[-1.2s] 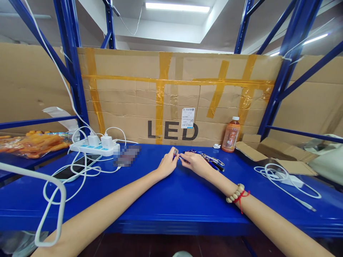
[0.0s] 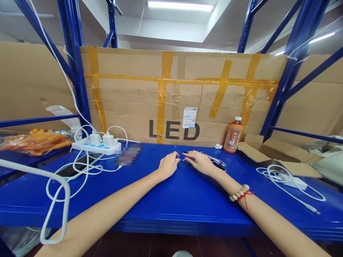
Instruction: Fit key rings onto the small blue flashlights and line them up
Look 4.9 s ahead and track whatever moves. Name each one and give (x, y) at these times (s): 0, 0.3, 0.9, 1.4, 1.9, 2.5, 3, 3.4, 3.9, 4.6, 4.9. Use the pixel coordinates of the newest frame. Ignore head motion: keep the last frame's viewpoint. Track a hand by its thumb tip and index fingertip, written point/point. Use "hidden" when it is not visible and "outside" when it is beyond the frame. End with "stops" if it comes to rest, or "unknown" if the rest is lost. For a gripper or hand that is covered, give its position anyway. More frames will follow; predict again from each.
small blue flashlight: (177, 157) (174, 158) (161, 154) (153, 155) (153, 155) (153, 155) (153, 155) (153, 155) (153, 155) (151, 155) (151, 153)
small blue flashlight: hidden hidden hidden hidden hidden (180, 157) (178, 159) (180, 162) (170, 157) hidden hidden
left hand: (179, 159)/(180, 158) (169, 157)/(171, 157) (157, 154)/(161, 149) (182, 160)/(186, 153) (185, 164)/(187, 159) (180, 158)/(184, 158) (182, 160)/(179, 160) (185, 162)/(182, 163) (170, 156)/(165, 152) (166, 156)/(164, 153) (166, 156)/(166, 153)
right hand: (186, 158)/(181, 155) (196, 151)/(192, 149) (199, 163)/(199, 162) (192, 152)/(191, 151) (184, 157)/(183, 158) (205, 193)/(190, 184) (190, 171)/(194, 169) (188, 169)/(193, 169) (188, 167)/(188, 165) (190, 166)/(190, 166) (191, 166)/(191, 164)

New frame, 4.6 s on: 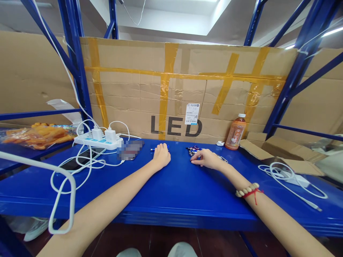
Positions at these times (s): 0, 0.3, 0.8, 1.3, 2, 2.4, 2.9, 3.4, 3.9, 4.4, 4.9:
left hand: (168, 152)/(166, 149) (168, 152)/(167, 149) (189, 158)/(186, 161) (187, 156)/(184, 157) (186, 156)/(184, 156) (187, 157)/(184, 157) (187, 157)/(185, 156) (188, 157)/(185, 156) (188, 156)/(183, 156) stops
right hand: (192, 162)/(191, 162) (193, 161)/(193, 160) (192, 161)/(193, 161) (189, 152)/(190, 154) (186, 153)/(185, 154) (186, 156)/(186, 158) (197, 163)/(198, 161) (195, 160)/(194, 161) (197, 159)/(196, 159) (186, 154)/(184, 155) (190, 148)/(190, 154)

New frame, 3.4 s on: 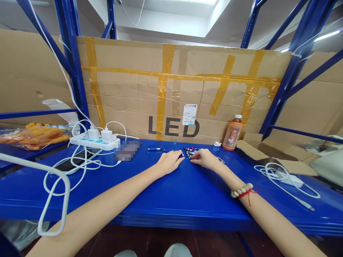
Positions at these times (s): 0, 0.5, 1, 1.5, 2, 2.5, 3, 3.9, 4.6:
right hand: (192, 161)/(191, 162) (194, 159)/(194, 160) (182, 154)/(181, 156) (187, 148)/(187, 154) (195, 158)/(192, 157) (195, 159)/(193, 159) (186, 149)/(185, 149) (189, 159)/(187, 157) (189, 160)/(188, 157)

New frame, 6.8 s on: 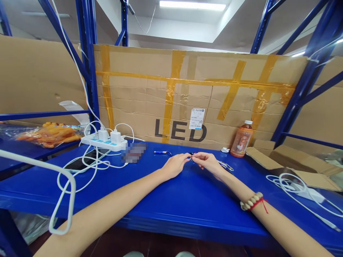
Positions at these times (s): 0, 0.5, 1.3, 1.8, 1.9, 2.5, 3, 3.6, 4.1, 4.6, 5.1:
left hand: (190, 159)/(193, 158) (190, 158)/(191, 160) (190, 162)/(193, 162) (189, 159)/(193, 157) (189, 158)/(192, 156) (191, 163)/(191, 167) (190, 163)/(192, 162) (191, 160)/(192, 162) (190, 158)/(188, 159) stops
right hand: (192, 158)/(190, 157) (192, 158)/(190, 155) (190, 161)/(193, 164) (191, 157)/(192, 162) (191, 156)/(191, 160) (193, 163)/(195, 164) (192, 162)/(197, 165) (193, 157)/(192, 158) (203, 158)/(203, 160) (199, 161)/(195, 160) (199, 160)/(197, 161)

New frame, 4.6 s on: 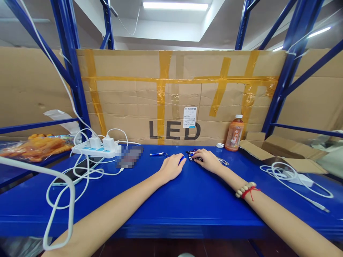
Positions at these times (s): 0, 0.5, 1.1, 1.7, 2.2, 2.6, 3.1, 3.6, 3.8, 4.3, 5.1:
metal key ring with clasp: hidden hidden (187, 154) (186, 158) (187, 161) stops
right hand: (194, 159)/(190, 158) (194, 158)/(192, 159) (190, 155)/(186, 154) (186, 159)/(184, 159) (188, 162)/(187, 163) (187, 164)/(185, 165) (186, 165)/(184, 167) (186, 165)/(184, 165) (186, 166)/(187, 167) (188, 165)/(186, 166) (186, 164)/(183, 165)

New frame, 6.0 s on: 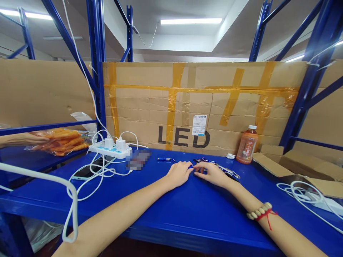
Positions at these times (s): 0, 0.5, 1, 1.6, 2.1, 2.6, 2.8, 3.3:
metal key ring with clasp: (194, 168) (195, 166) (196, 163) (195, 160) (196, 162) (197, 164) (198, 165) (197, 168)
left hand: (193, 168)/(192, 168) (191, 166)/(192, 165) (193, 166)/(195, 164) (192, 164)/(196, 162) (193, 165)/(198, 161) (194, 166)/(199, 163) (195, 168)/(199, 167) (194, 171)/(195, 170)
right hand: (195, 173)/(191, 169) (196, 168)/(194, 169) (196, 164)/(195, 164) (196, 161)/(194, 160) (196, 163)/(194, 161) (197, 167)/(197, 167) (198, 168)/(198, 168) (197, 170)/(199, 172)

